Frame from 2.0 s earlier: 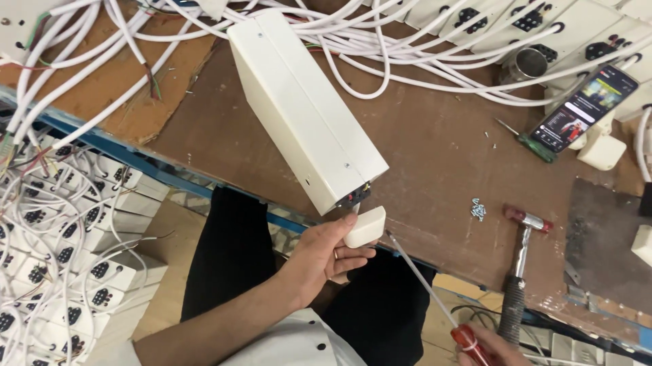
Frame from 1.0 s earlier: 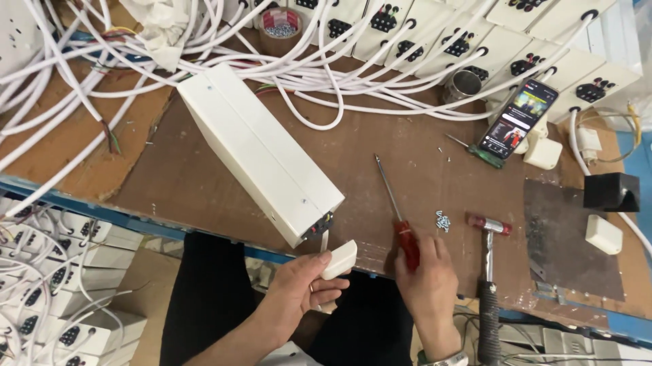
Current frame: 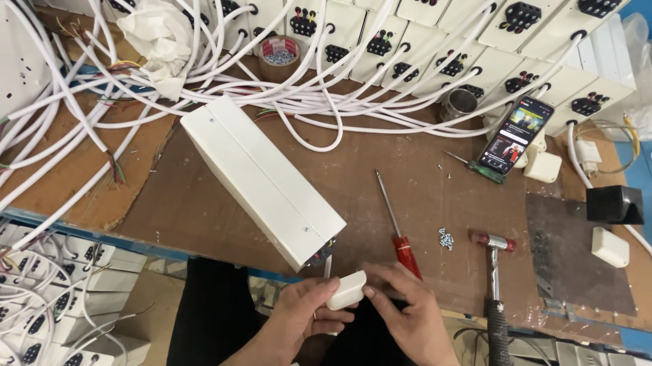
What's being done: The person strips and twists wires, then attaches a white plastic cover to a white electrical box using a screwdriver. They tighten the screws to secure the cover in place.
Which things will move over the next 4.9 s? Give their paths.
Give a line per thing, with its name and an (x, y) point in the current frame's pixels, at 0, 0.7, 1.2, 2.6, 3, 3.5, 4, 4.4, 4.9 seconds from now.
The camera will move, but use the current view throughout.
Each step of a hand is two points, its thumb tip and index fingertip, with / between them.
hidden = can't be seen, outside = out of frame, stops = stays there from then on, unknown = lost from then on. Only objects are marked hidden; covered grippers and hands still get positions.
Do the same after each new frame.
small white plastic cover: (347, 290) (341, 289) (340, 285) (345, 302) (349, 299) (341, 301) (337, 304) (339, 303) (343, 302)
left hand: (330, 278)/(347, 290) (325, 278)/(337, 285) (324, 276)/(333, 279) (331, 290)/(339, 295) (333, 297)/(338, 291) (326, 293)/(337, 297) (323, 298)/(334, 301) (324, 295)/(331, 300) (328, 296)/(337, 299)
right hand: (368, 293)/(367, 268) (363, 294)/(361, 272) (417, 226)/(439, 196) (400, 262)/(418, 242) (402, 265)/(415, 248) (363, 310)/(359, 286) (358, 308)/(355, 291) (365, 300)/(362, 271) (361, 284)/(356, 272)

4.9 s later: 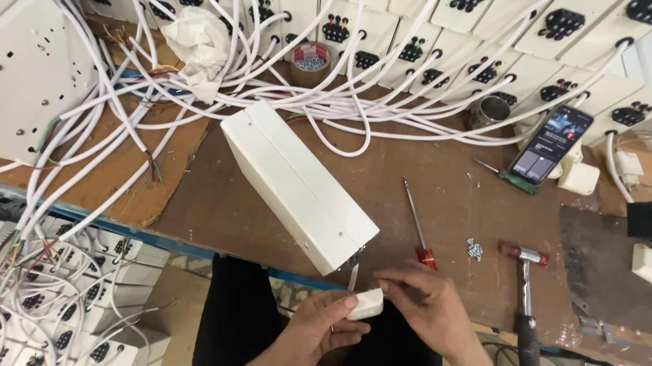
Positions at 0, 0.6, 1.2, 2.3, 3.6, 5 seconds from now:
small white plastic cover: (366, 304) (362, 298) (358, 302) (359, 296) (357, 289) (350, 290)
left hand: (350, 297)/(359, 301) (344, 288)/(356, 297) (341, 287)/(357, 298) (341, 286)/(358, 296) (340, 279)/(355, 290) (334, 282)/(351, 290)
right hand: (385, 286)/(380, 274) (385, 288)/(380, 270) (378, 298)/(369, 281) (380, 293)/(372, 276) (378, 289)/(373, 270) (375, 287)/(371, 270)

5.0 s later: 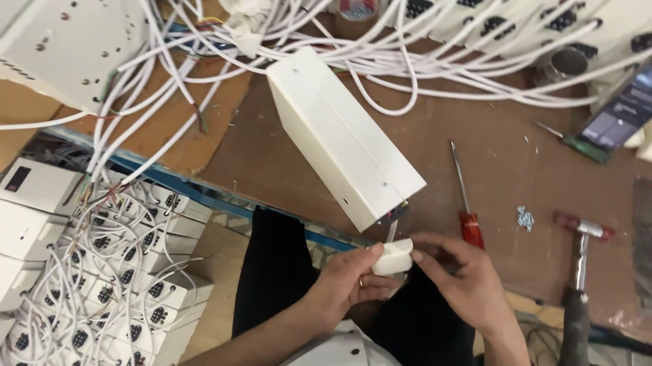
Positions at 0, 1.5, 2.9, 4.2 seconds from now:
small white plastic cover: (393, 257) (412, 255) (406, 259) (397, 246)
left hand: (377, 248)/(394, 258) (399, 275)/(413, 265) (397, 278)/(407, 278) (386, 246)/(399, 251)
right hand: (421, 257)/(418, 239) (438, 250)/(434, 239) (583, 202)/(587, 199) (468, 250)/(493, 226)

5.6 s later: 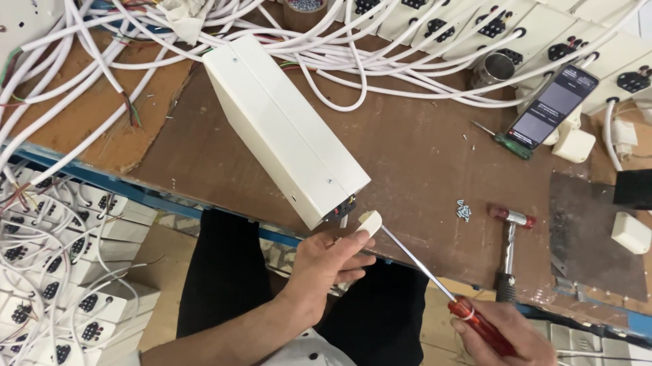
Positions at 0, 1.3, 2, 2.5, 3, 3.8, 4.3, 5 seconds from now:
small white plastic cover: (368, 226) (354, 214) (354, 215) (347, 215) (348, 219) (344, 220) (347, 209) (355, 209)
long red-handled screwdriver: (443, 290) (433, 280) (432, 284) (429, 282) (432, 287) (425, 283) (415, 288) (400, 295)
left hand: (362, 234)/(365, 237) (387, 236)/(405, 235) (387, 233)/(402, 236) (381, 231)/(397, 235) (381, 232)/(397, 236) (363, 237)/(375, 238) (317, 224)/(346, 217) (324, 232)/(345, 228)
right hand: (460, 324)/(471, 301) (467, 309)/(456, 307) (464, 307)/(456, 300) (449, 311)/(463, 291) (445, 315)/(468, 297) (465, 303)/(458, 307) unknown

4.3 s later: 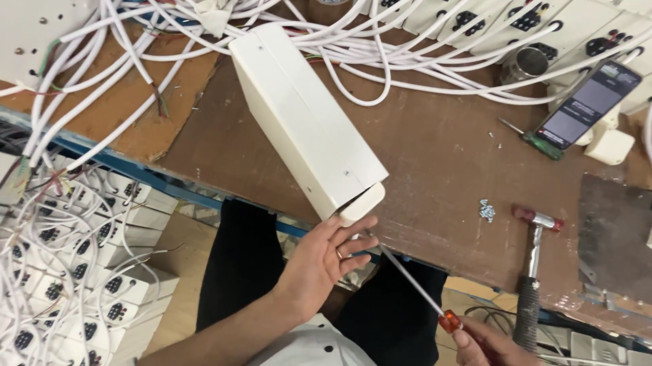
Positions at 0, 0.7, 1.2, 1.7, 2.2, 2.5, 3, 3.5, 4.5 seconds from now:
long red-handled screwdriver: (428, 286) (412, 292) (409, 294) (424, 293) (407, 293) (407, 293) (405, 298) (404, 303) (385, 300)
left hand: (332, 219)/(361, 213) (339, 227)/(360, 223) (334, 224)/(355, 219) (338, 227)/(356, 221) (334, 224)/(351, 223) (333, 225)/(351, 224) (350, 245)/(366, 242) (355, 245)/(367, 247) (347, 233)/(359, 231)

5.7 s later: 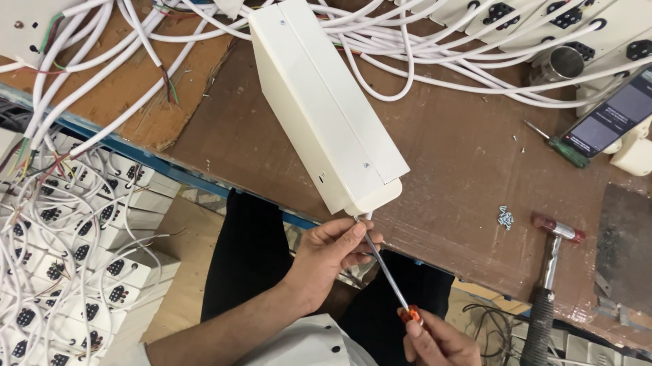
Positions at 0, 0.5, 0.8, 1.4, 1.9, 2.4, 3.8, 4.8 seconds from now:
right hand: (413, 323)/(407, 312) (405, 331)/(420, 311) (412, 330)/(421, 312) (406, 334)/(425, 316) (428, 329)/(407, 335) (424, 335)/(421, 323) (428, 320)/(406, 325) (406, 333)/(415, 320)

